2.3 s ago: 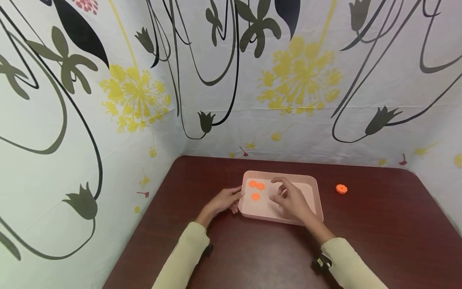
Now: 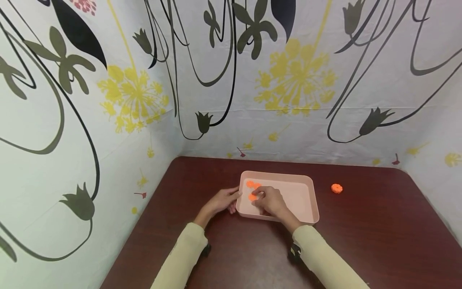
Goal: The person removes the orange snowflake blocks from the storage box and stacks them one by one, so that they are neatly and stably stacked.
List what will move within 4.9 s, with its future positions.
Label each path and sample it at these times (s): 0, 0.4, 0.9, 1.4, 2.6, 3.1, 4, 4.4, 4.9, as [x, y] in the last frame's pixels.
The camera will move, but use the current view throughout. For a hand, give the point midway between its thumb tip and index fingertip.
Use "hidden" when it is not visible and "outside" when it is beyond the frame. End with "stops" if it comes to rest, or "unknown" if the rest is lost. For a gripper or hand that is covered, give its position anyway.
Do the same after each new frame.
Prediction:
orange snowflake block: [253, 197] [252, 197] [252, 197] [252, 197] [301, 187] [325, 185] [337, 187] stops
right hand: [257, 200] [256, 199] [257, 199] [257, 199] [307, 189] [331, 187] [343, 187] [341, 187] [329, 177]

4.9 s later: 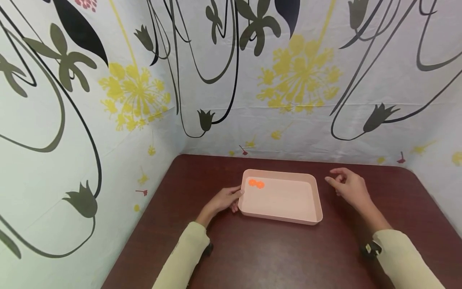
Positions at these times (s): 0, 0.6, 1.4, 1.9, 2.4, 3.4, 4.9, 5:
orange snowflake block: [260, 185] [260, 185] [260, 185] [260, 185] [260, 185] [263, 185] [319, 179] [325, 180]
right hand: [333, 175] [297, 171] [268, 184] [264, 186] [265, 185] [267, 186] [322, 179] [329, 180]

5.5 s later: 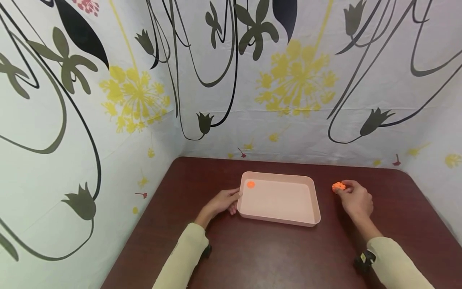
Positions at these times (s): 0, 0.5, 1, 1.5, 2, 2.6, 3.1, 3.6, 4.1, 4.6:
right hand: [345, 185] [343, 186] [342, 184] [321, 176] [295, 177] [267, 183] [257, 184] stops

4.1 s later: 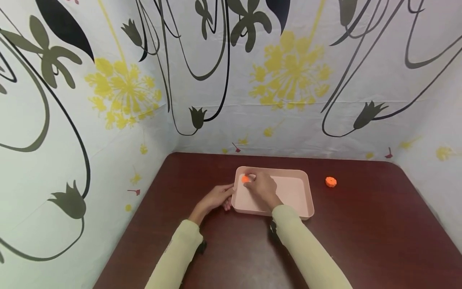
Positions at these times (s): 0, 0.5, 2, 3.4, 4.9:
orange snowflake block: [245, 179] [245, 179] [247, 180] [286, 181] [331, 179]
right hand: [249, 178] [249, 180] [252, 182] [290, 182] [336, 179]

